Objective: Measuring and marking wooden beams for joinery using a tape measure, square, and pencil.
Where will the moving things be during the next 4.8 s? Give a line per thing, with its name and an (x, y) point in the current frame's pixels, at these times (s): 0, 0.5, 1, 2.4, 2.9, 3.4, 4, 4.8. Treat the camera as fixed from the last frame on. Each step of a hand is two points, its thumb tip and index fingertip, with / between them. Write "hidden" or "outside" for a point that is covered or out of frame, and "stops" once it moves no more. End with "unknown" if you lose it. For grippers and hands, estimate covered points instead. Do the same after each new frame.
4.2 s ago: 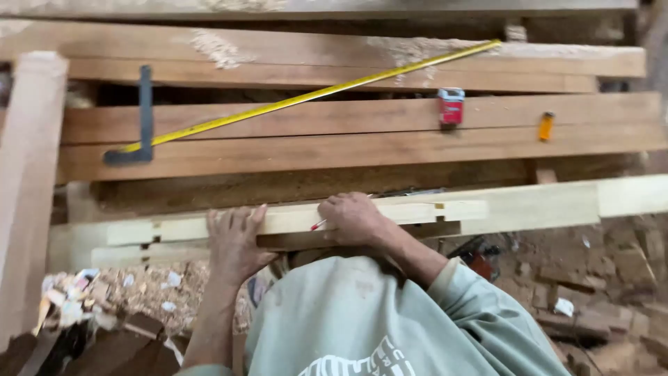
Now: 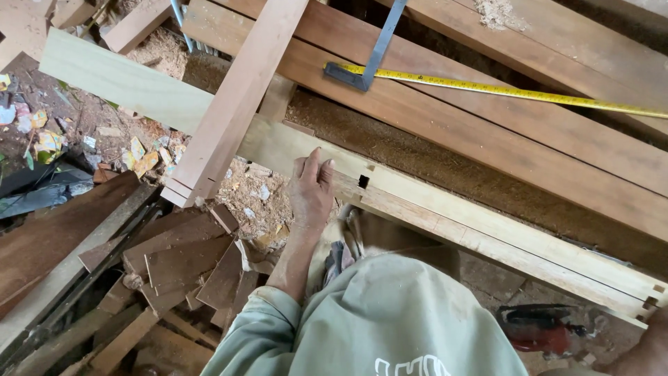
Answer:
short pale notched beam: (501, 229) (499, 226) (503, 228) (483, 226) (489, 227) stops
short pale notched beam: (491, 248) (491, 245) (494, 248) (476, 243) stops
left hand: (332, 163)/(323, 153) (330, 162)/(321, 153) (331, 163)/(322, 153) (450, 245)/(471, 210) (450, 248)/(471, 211) (454, 250)/(475, 213) (449, 247)/(470, 211) (446, 247)/(468, 210)

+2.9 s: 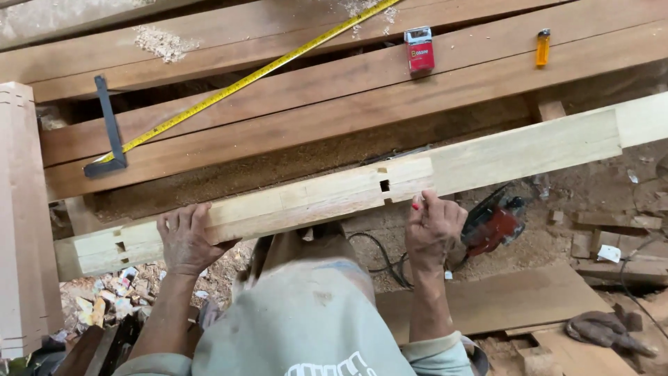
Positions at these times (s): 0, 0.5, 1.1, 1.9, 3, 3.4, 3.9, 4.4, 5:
red pencil: (416, 206) (483, 137) (463, 140) (462, 142) (439, 171) (345, 198) (319, 202) (307, 199) (300, 206)
left hand: (234, 239)/(209, 205) (237, 239)/(210, 205) (235, 239)/(208, 205) (234, 240)/(207, 205) (233, 241)/(209, 206) (237, 243)/(211, 205) (171, 258)/(125, 230) (89, 272)/(90, 257) (96, 256)/(87, 244)
right hand: (417, 196)/(425, 192) (472, 132)/(475, 134) (458, 128)/(461, 123) (455, 128)/(456, 125) (426, 151)/(432, 148) (331, 202)/(349, 172) (320, 227)/(321, 183) (301, 219)/(313, 182) (300, 233)/(303, 181)

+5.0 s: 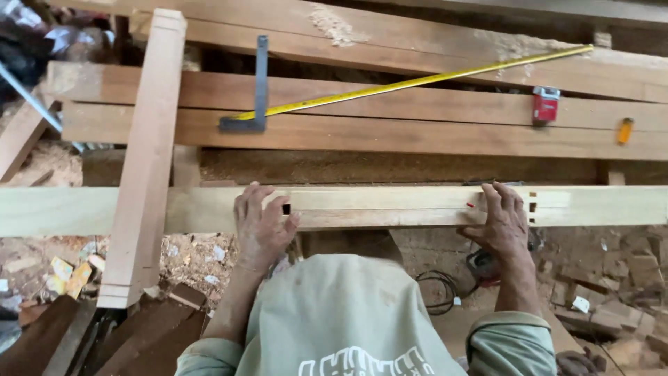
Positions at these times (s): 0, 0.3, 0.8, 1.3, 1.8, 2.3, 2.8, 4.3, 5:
yellow measuring tape strip: (409, 84) (409, 84) (391, 79) (420, 81) (528, 56) (547, 192) (462, 192) (448, 196) (445, 196)
red pencil: (472, 206) (605, 281) (596, 247) (589, 220) (527, 204) (534, 198) (499, 193) (507, 194) (505, 193)
left hand: (300, 210)/(287, 196) (319, 151)/(307, 131) (330, 102)/(325, 89) (345, 96)/(350, 93) (421, 96)/(425, 92) (435, 177)/(422, 181) (396, 196)/(390, 191) (390, 196)/(380, 196) (388, 195)/(381, 196)
right hand: (463, 230)/(486, 185) (532, 250)/(546, 225) (503, 368)/(523, 370) (564, 204)/(562, 192) (519, 197)/(530, 181) (532, 197)/(548, 180) (499, 197)/(497, 189) (495, 196)/(501, 192) (493, 196)/(501, 193)

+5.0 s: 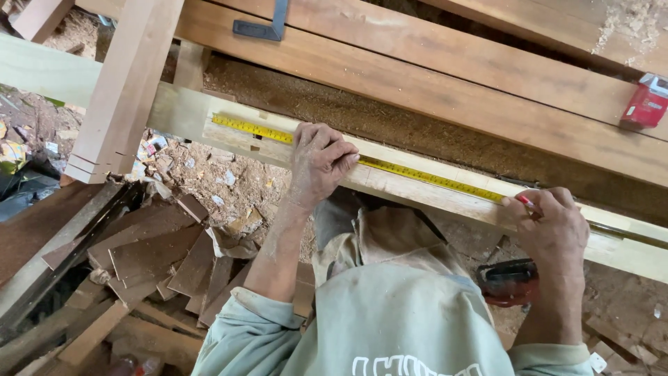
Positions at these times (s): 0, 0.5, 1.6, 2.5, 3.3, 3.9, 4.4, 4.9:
yellow measuring tape strip: (449, 184) (447, 184) (456, 182) (457, 185) (451, 184) (450, 181) (379, 161) (361, 160)
red pencil: (525, 202) (526, 203) (522, 200) (522, 204) (525, 203) (517, 194) (433, 168) (408, 163)
left hand: (361, 152)/(354, 152) (361, 152)/(354, 151) (366, 152)/(358, 151) (367, 154)/(357, 150) (364, 153)/(354, 150) (348, 147)/(342, 144) (262, 123)/(254, 122) (251, 125)/(244, 123)
right hand: (507, 200)/(521, 200) (507, 201)/(520, 201) (512, 202)/(518, 196) (510, 200)/(517, 198) (504, 200)/(519, 201) (505, 197)/(518, 195) (426, 172)/(438, 176) (400, 172)/(413, 170)

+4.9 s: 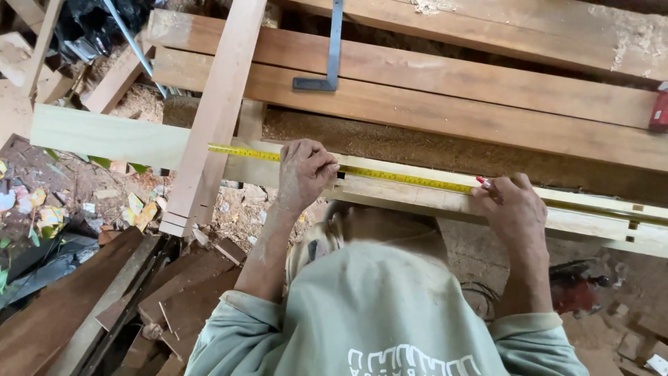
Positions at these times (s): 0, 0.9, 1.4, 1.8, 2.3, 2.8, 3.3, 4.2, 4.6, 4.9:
yellow measuring tape strip: (444, 185) (427, 186) (424, 185) (424, 185) (425, 186) (430, 187) (476, 108) (466, 96) stops
dark metal try square: (334, 54) (334, 54) (334, 54) (334, 54) (334, 54) (334, 54) (334, 54) (343, 35) (349, 22) (430, 130)
red pencil: (484, 183) (478, 186) (478, 186) (479, 185) (477, 186) (478, 188) (521, 227) (495, 267) (486, 280) (475, 236)
left hand: (339, 166)/(332, 164) (332, 163)/(326, 161) (331, 162)/(326, 160) (333, 162)/(327, 160) (333, 161)/(328, 159) (336, 161)/(329, 160) (340, 107)/(334, 105) unknown
right hand: (479, 192)/(489, 188) (468, 192)/(483, 192) (468, 192)/(483, 191) (469, 192)/(482, 193) (472, 191)/(482, 186) (471, 191)/(485, 187) (513, 216)/(546, 213) (424, 293)/(421, 293) (477, 274)/(475, 289) (463, 234)/(461, 222)

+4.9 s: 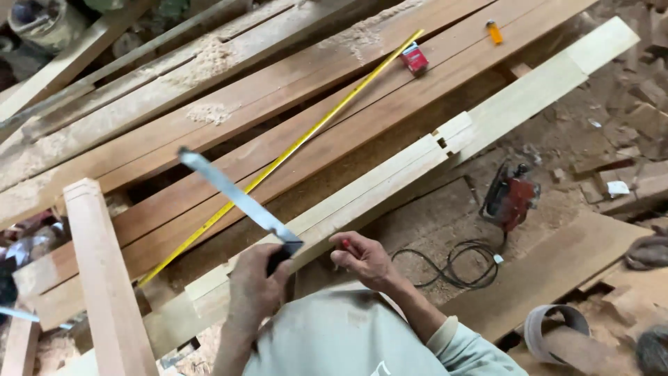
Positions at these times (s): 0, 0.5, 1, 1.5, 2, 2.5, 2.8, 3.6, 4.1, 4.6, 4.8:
dark metal try square: (250, 209) (347, 203) (365, 184) (359, 179) stops
red pencil: (348, 245) (393, 229) (403, 204) (399, 199) (399, 200) (399, 200) (398, 199) (398, 198) (397, 204) (395, 205) (399, 196)
left hand: (288, 261)/(283, 248) (370, 258)/(364, 241) (392, 240)/(367, 185) (376, 229)/(367, 186) (377, 227)/(368, 187) stops
right hand: (337, 252)/(332, 244) (378, 243)/(372, 237) (389, 216)/(385, 214) (381, 213)/(379, 210) (381, 213)/(380, 210) (382, 214)/(380, 211) (382, 214)/(381, 211) (381, 213)/(380, 211) (380, 216)/(381, 214) (382, 216)/(381, 213) (386, 213)/(383, 212)

